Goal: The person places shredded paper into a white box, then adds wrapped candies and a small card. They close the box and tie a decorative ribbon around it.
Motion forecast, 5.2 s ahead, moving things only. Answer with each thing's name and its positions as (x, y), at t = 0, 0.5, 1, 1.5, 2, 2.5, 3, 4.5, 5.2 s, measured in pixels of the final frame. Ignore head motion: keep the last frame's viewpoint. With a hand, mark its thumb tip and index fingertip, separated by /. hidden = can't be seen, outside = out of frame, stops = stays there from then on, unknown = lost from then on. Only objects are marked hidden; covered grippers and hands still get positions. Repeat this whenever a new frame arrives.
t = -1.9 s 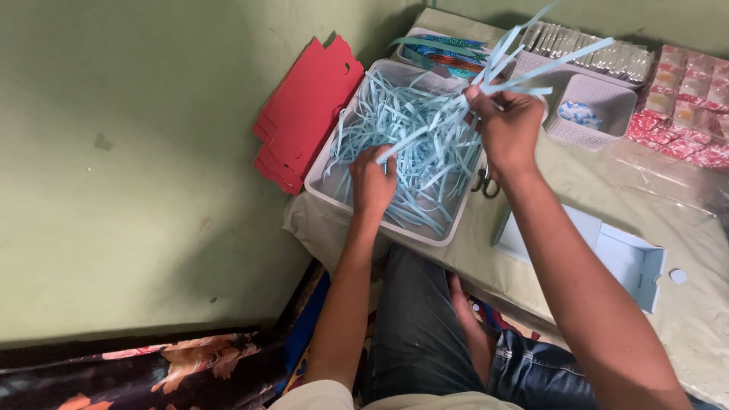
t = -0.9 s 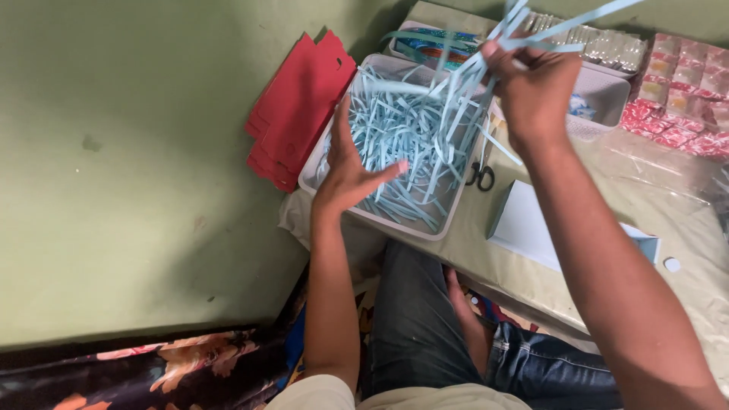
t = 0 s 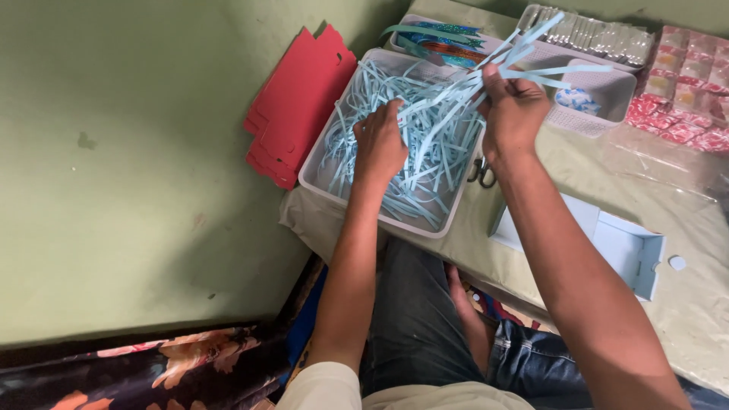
bunch of light blue paper strips: (478, 80) (504, 43) (469, 73) (463, 104) (425, 106) (429, 125) (443, 124) (704, 248) (602, 245)
pale blue sliding box: (592, 241) (592, 241) (592, 241) (592, 241) (592, 241) (592, 241) (592, 241) (661, 241) (642, 241)
left hand: (397, 143)/(403, 103) (353, 129)/(345, 94) (440, 119)/(434, 97) (444, 121)/(430, 122) (421, 105)/(408, 127) (440, 127)/(442, 131) (446, 124)/(455, 130) (594, 246)/(593, 205) (587, 278)/(600, 205)
right hand: (489, 65)/(497, 87) (514, 24)/(514, 54) (461, 71)/(459, 82) (474, 98)/(472, 112) (438, 138)/(441, 136) (403, 170)/(431, 113) (424, 140)/(427, 146) outside/(727, 225) (619, 252)/(623, 242)

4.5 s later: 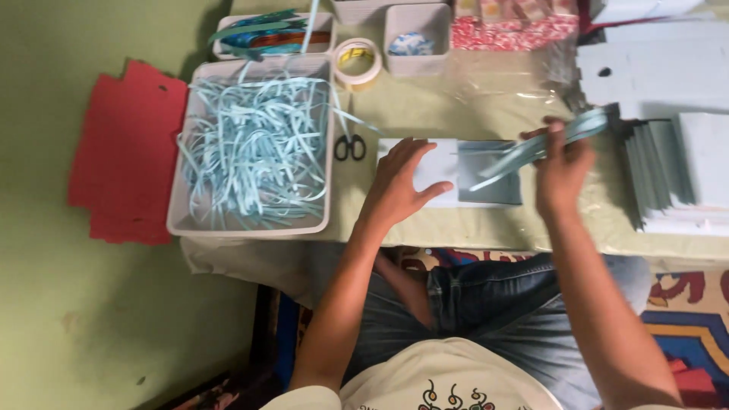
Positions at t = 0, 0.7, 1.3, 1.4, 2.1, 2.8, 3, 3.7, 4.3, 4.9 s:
bunch of light blue paper strips: (535, 148) (475, 173) (463, 167) (463, 166) (478, 172) (482, 167) (480, 166) (484, 166) (484, 163) (478, 155)
left hand: (448, 185)/(434, 148) (463, 213)/(449, 142) (463, 210)/(457, 147) (465, 207)/(457, 155) (471, 188)/(464, 189) (478, 187)/(474, 181) (479, 191)/(473, 181) (478, 188)/(477, 185) (478, 192)/(472, 182) (463, 175)/(467, 173)
right hand: (556, 122)/(545, 121) (491, 175)/(491, 164) (473, 171)/(471, 153) (471, 172)/(472, 153) (470, 170)/(471, 155) (492, 164)/(486, 157) (496, 177)/(484, 163) (508, 158)/(507, 149) (487, 190)/(488, 185) (499, 184)/(493, 175)

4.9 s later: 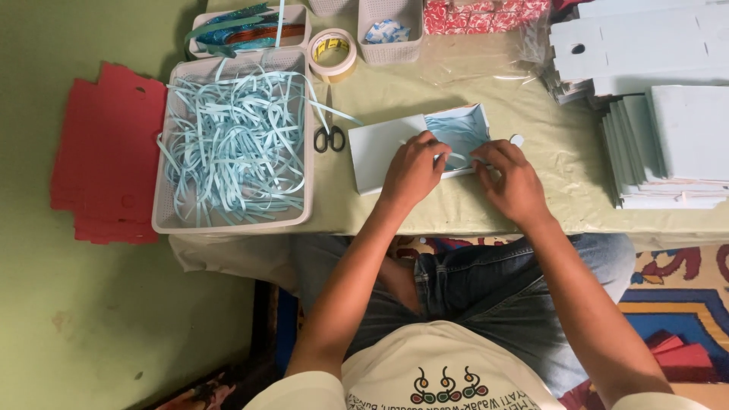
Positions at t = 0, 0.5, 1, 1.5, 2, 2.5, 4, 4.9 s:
left hand: (443, 157)/(447, 155) (429, 149)/(437, 141) (439, 163)/(445, 159) (439, 163)/(445, 159) (439, 164)/(445, 160) (438, 163)/(443, 161) (438, 163)/(446, 157) (465, 168)/(466, 162)
right hand: (478, 164)/(471, 155) (467, 169)/(461, 162) (469, 147)/(460, 143) (467, 141)/(458, 118) (500, 175)/(515, 161) (476, 155)/(468, 152) (477, 139)/(489, 131) (497, 133)/(502, 134)

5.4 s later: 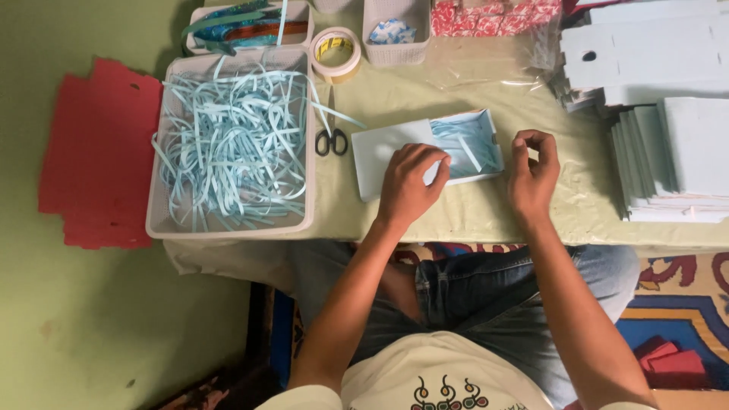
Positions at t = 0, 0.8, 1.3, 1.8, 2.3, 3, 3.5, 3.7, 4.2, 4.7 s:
small red and white wrapped candy: hidden outside outside outside outside outside outside outside (514, 17) (516, 67)
left hand: (448, 161)/(449, 161) (508, 61)/(503, 46) (521, 24)/(507, 6) (514, 17)/(505, 14) (522, 7)/(493, 30) (516, 17)/(513, 29) (520, 4)/(522, 12) (519, 1)/(519, 12) (514, 28)/(507, 33) (508, 70)/(495, 72)
right hand: (524, 139)/(520, 138) (521, 35)/(522, 30) (516, 27)/outside (513, 32)/(534, 2) (511, 49)/(519, 33) (520, 28)/(540, 4) (495, 67)/(516, 22) (498, 63)/(527, 8) (510, 38)/(510, 31) (519, 76)/(523, 70)

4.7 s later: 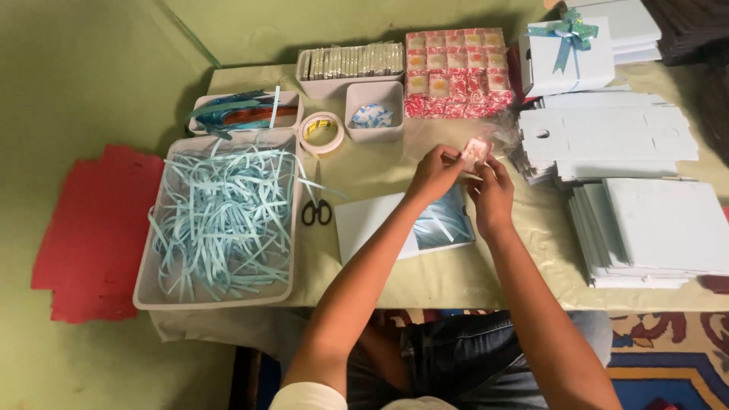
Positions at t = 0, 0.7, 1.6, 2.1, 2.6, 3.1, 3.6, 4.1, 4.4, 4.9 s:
small red and white wrapped candy: (475, 154) (430, 222) (438, 221) (445, 214) (437, 208) (452, 227) (450, 226) (452, 225) (448, 227) (443, 226)
left hand: (468, 157)/(458, 157) (424, 204)/(429, 203) (424, 226)/(441, 208) (433, 227)/(439, 203) (431, 220)/(438, 189) (445, 239)/(441, 228) (450, 229)/(449, 231) (441, 233)/(441, 232) (434, 228)/(440, 229) (426, 232)/(430, 229)
right hand: (477, 163)/(482, 156) (437, 225)/(445, 221) (460, 226)/(458, 214) (460, 242)/(456, 237) (467, 237)/(464, 231) (473, 234)/(472, 231) (459, 246)/(455, 240) (457, 247)/(455, 241) (457, 250)/(451, 238) (462, 247)/(463, 230)

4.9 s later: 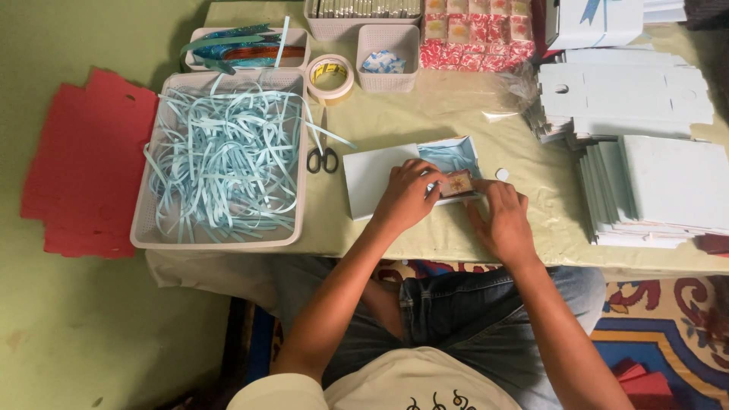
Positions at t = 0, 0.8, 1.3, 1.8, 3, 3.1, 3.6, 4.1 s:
left hand: (438, 189)/(442, 186) (450, 191)/(455, 177) (446, 190)/(453, 159) (452, 187)/(451, 165) (392, 180)/(381, 160) (388, 179)/(381, 162) (377, 142)/(378, 134) (376, 9)/(377, 11)
right hand: (473, 206)/(476, 189) (476, 191)/(480, 186) (471, 198)/(468, 190) (467, 204)/(468, 199) (468, 193)/(473, 177) (464, 197)/(471, 181) (449, 163)/(450, 156) (414, 19)/(412, 18)

